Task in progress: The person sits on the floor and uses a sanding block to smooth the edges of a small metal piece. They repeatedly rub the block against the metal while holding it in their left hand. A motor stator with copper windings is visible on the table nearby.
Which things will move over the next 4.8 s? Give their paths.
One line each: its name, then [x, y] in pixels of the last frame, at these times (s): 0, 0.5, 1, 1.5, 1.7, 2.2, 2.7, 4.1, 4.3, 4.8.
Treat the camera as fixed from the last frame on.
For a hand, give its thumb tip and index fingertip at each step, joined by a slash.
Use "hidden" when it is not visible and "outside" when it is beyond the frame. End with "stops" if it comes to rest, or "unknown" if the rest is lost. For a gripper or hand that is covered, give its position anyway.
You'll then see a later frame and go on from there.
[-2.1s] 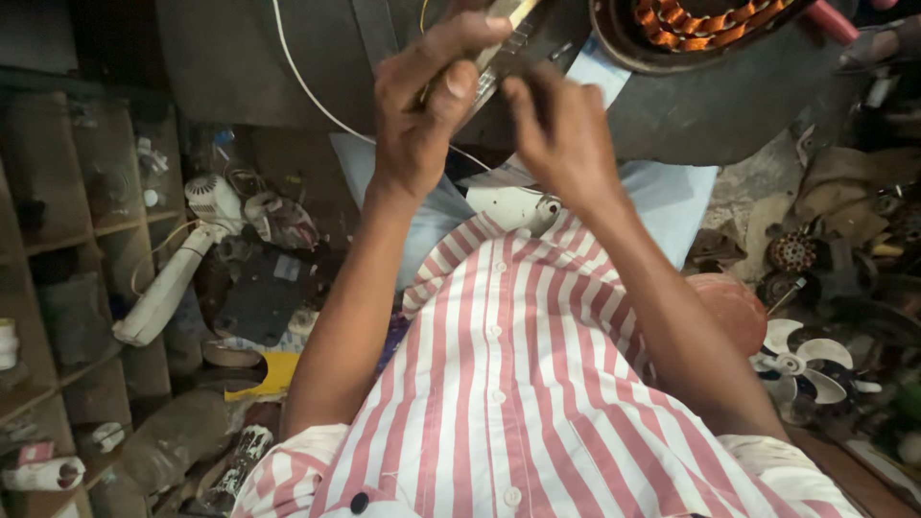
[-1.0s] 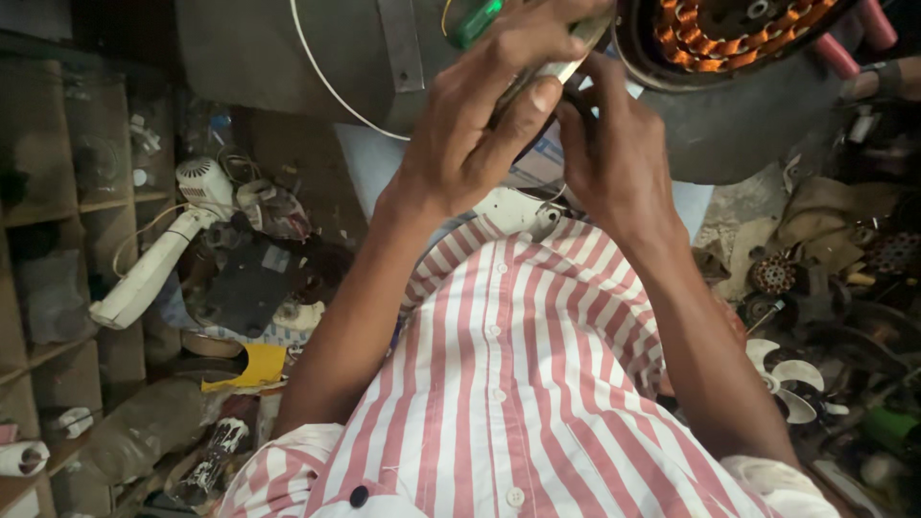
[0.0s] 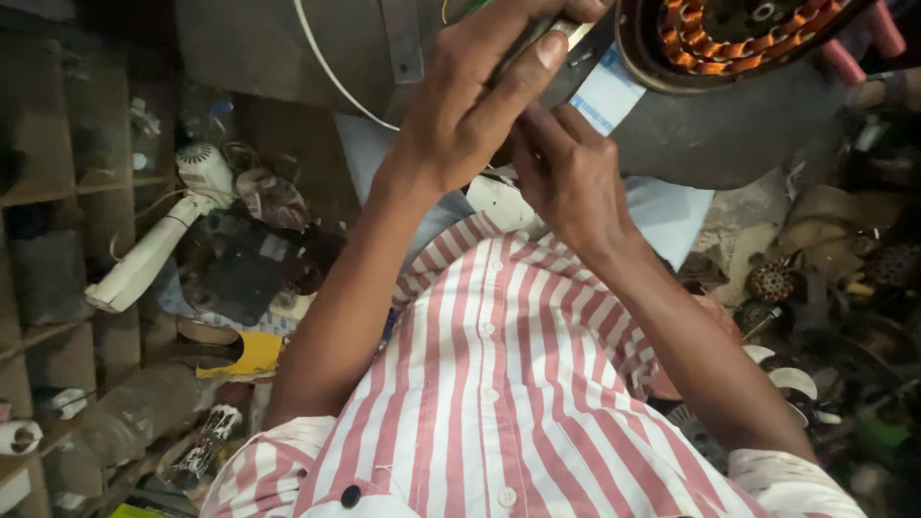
metal rotor ring: [558, 55] [547, 52] [552, 51] [559, 57] [551, 50] [547, 54] [548, 52] [534, 47] [555, 57] [558, 63]
flat dark file with yellow band: [659, 262] hidden hidden hidden hidden [671, 242] [672, 239] [679, 199] stops
left hand: [538, 45]/outside [540, 31]/outside [550, 30]/outside [544, 46]/[576, 15] [542, 50]/[574, 14] [535, 52]/[568, 16] [541, 45]/[574, 8] [507, 85]/[534, 12] [518, 97]/[563, 25] [530, 84]/[570, 25]
right hand: [526, 127]/[519, 90] [530, 114]/[529, 85] [536, 114]/[535, 78] [530, 124]/[523, 91] [537, 111]/[535, 84] [540, 113]/[532, 88] [525, 118]/[517, 95] [560, 116]/[566, 51] [541, 111]/[582, 64] [549, 106]/[548, 85]

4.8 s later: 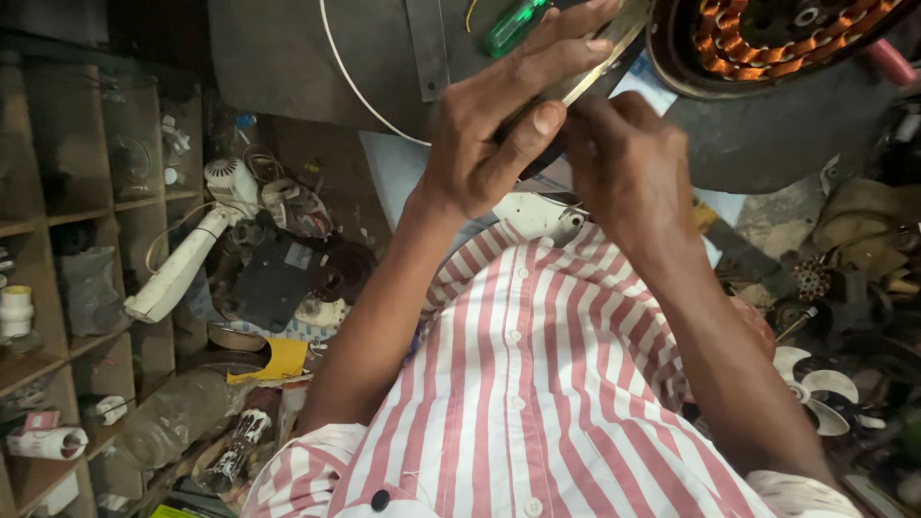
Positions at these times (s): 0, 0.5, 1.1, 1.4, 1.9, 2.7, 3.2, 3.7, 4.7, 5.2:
metal rotor ring: [581, 89] [588, 86] [585, 68] [577, 61] [579, 71] [567, 70] [570, 72] [573, 72] [571, 65] [574, 63]
flat dark file with yellow band: [701, 217] [686, 235] [687, 241] [698, 227] [694, 223] [674, 240] [686, 224] [685, 225] [688, 219] [683, 218]
left hand: [553, 110]/[593, 52] [554, 114]/[590, 56] [535, 82]/[572, 27] [537, 88]/[571, 36] [547, 95]/[578, 43] [533, 80]/[571, 21] [542, 88]/[577, 25] [545, 84]/[578, 24] [538, 88]/[574, 33] [538, 91]/[577, 29]
right hand: [571, 125]/[571, 104] [569, 142]/[559, 111] [558, 154]/[556, 101] [572, 135]/[568, 94] [567, 135]/[569, 88] [568, 139]/[575, 93] [564, 136]/[565, 97] [563, 140]/[559, 90] [561, 130]/[562, 83] [560, 140]/[558, 84]

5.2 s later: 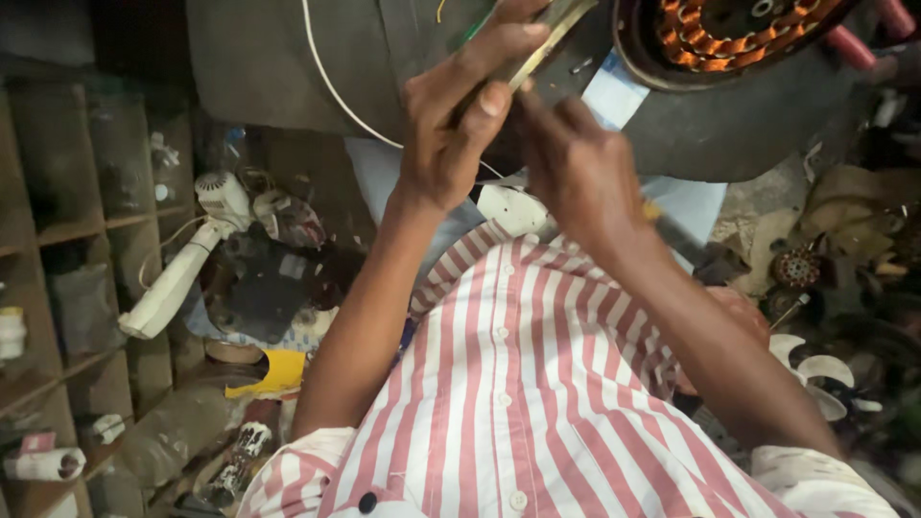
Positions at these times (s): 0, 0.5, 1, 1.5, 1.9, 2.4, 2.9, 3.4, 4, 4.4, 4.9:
metal rotor ring: [530, 69] [539, 78] [521, 74] [549, 100] [558, 61] [566, 66] [558, 73] [568, 67] stops
flat dark file with yellow band: [652, 211] [682, 222] [708, 267] [666, 220] [652, 221] [660, 215] [653, 212] [654, 214] [662, 209] [659, 213] [653, 221]
left hand: [497, 97]/[531, 37] [513, 103]/[543, 54] [534, 88]/[543, 23] [572, 58]/[610, 37] [545, 46]/[586, 40] [550, 53]/[589, 49] [541, 58]/[577, 56] [547, 53]/[580, 58] [550, 53]/[589, 45] [555, 46]/[587, 48] [544, 46]/[588, 43]
right hand: [531, 143]/[524, 90] [564, 116]/[570, 72] [586, 154]/[585, 105] [549, 136]/[543, 105] [545, 145]/[532, 92] [546, 150]/[531, 91] [539, 142]/[526, 90] [539, 138]/[530, 88] [541, 139]/[541, 83] [539, 157]/[525, 91] [534, 153]/[523, 98]

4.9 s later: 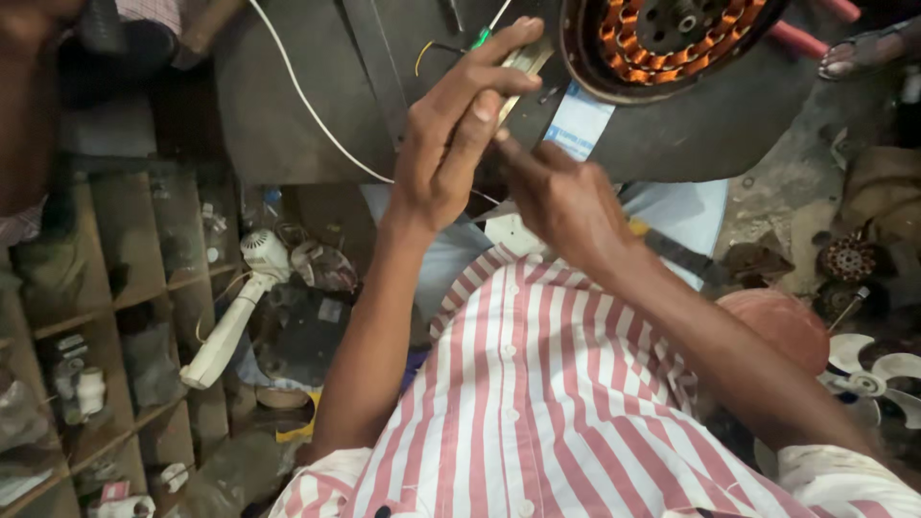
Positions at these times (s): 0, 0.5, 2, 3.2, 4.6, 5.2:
metal rotor ring: [511, 101] [515, 102] [514, 155] [449, 98] [485, 119] [468, 111]
left hand: [487, 86]/[533, 77] [484, 95]/[527, 83] [494, 166]/[522, 139] [429, 105]/[466, 75] [450, 119]/[489, 90] [427, 102]/[463, 78]
right hand: [516, 177]/[498, 129] [521, 177]/[507, 124] [570, 145]/[549, 110] [490, 154]/[466, 120] [556, 174]/[532, 142] [516, 152]/[498, 118]

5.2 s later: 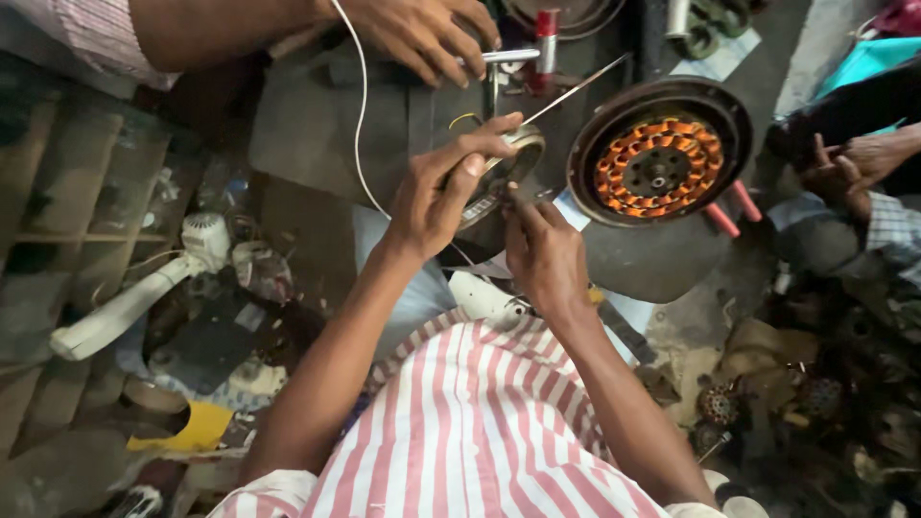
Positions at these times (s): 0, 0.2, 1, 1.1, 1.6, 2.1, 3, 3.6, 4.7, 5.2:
metal rotor ring: [501, 176] [500, 179] [519, 176] [515, 179] [519, 186] [523, 191] [526, 194] [525, 187] [520, 182] [529, 194]
flat dark file with yellow band: [596, 298] [586, 305] [582, 305] [597, 290] [594, 303] [586, 309] [577, 320] stops
left hand: [474, 157]/[502, 150] [478, 162]/[509, 155] [502, 176]/[530, 168] [499, 174]/[531, 168] [502, 181]/[534, 169] [508, 180]/[542, 170] [520, 181]/[518, 189] [514, 170]/[515, 184] [514, 170]/[507, 193] [515, 178]/[545, 172]
right hand: [512, 221]/[507, 190] [503, 252]/[489, 203] [500, 237]/[491, 204] [505, 241]/[490, 203] [495, 242]/[490, 209] [506, 223]/[513, 217] [506, 219]/[509, 208] [504, 216]/[511, 199] [504, 233]/[508, 218] [502, 231]/[505, 224]

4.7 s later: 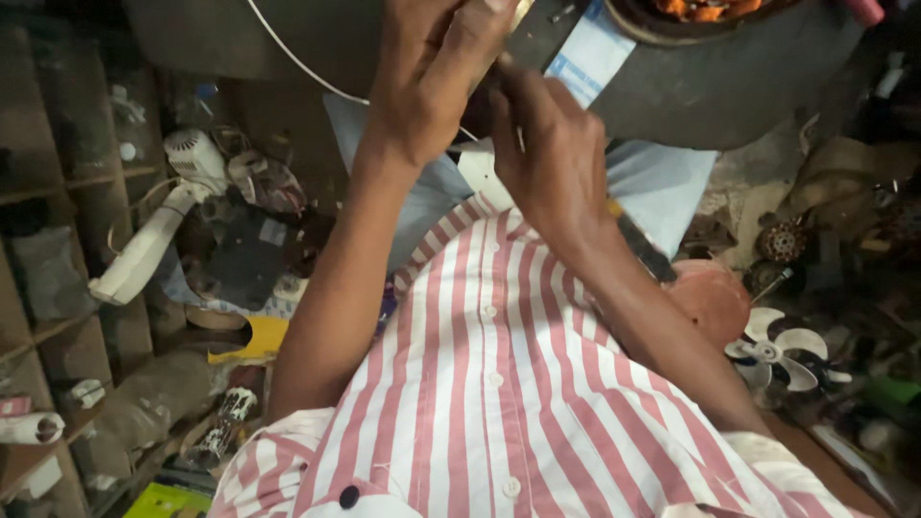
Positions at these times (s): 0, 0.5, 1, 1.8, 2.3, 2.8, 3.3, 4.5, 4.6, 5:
metal rotor ring: [509, 29] [521, 49] [525, 43] [512, 9] [521, 37] [523, 28] [523, 21] [516, 17] outside [527, 15]
flat dark file with yellow band: [613, 210] [619, 214] [618, 222] [622, 206] [617, 218] [615, 228] [613, 217] [622, 209] [626, 194] [616, 213]
left hand: [492, 10]/[494, 52] [492, 26]/[546, 3] [501, 5]/[523, 16] outside outside outside outside outside outside outside
right hand: [505, 112]/[508, 90] [502, 111]/[505, 99] [504, 101]/[508, 78] [504, 106]/[509, 79] [502, 104]/[504, 86] [500, 90]/[504, 65] [502, 109]/[507, 85] [502, 91]/[506, 67] [512, 92]/[519, 71] [502, 78]/[506, 46]

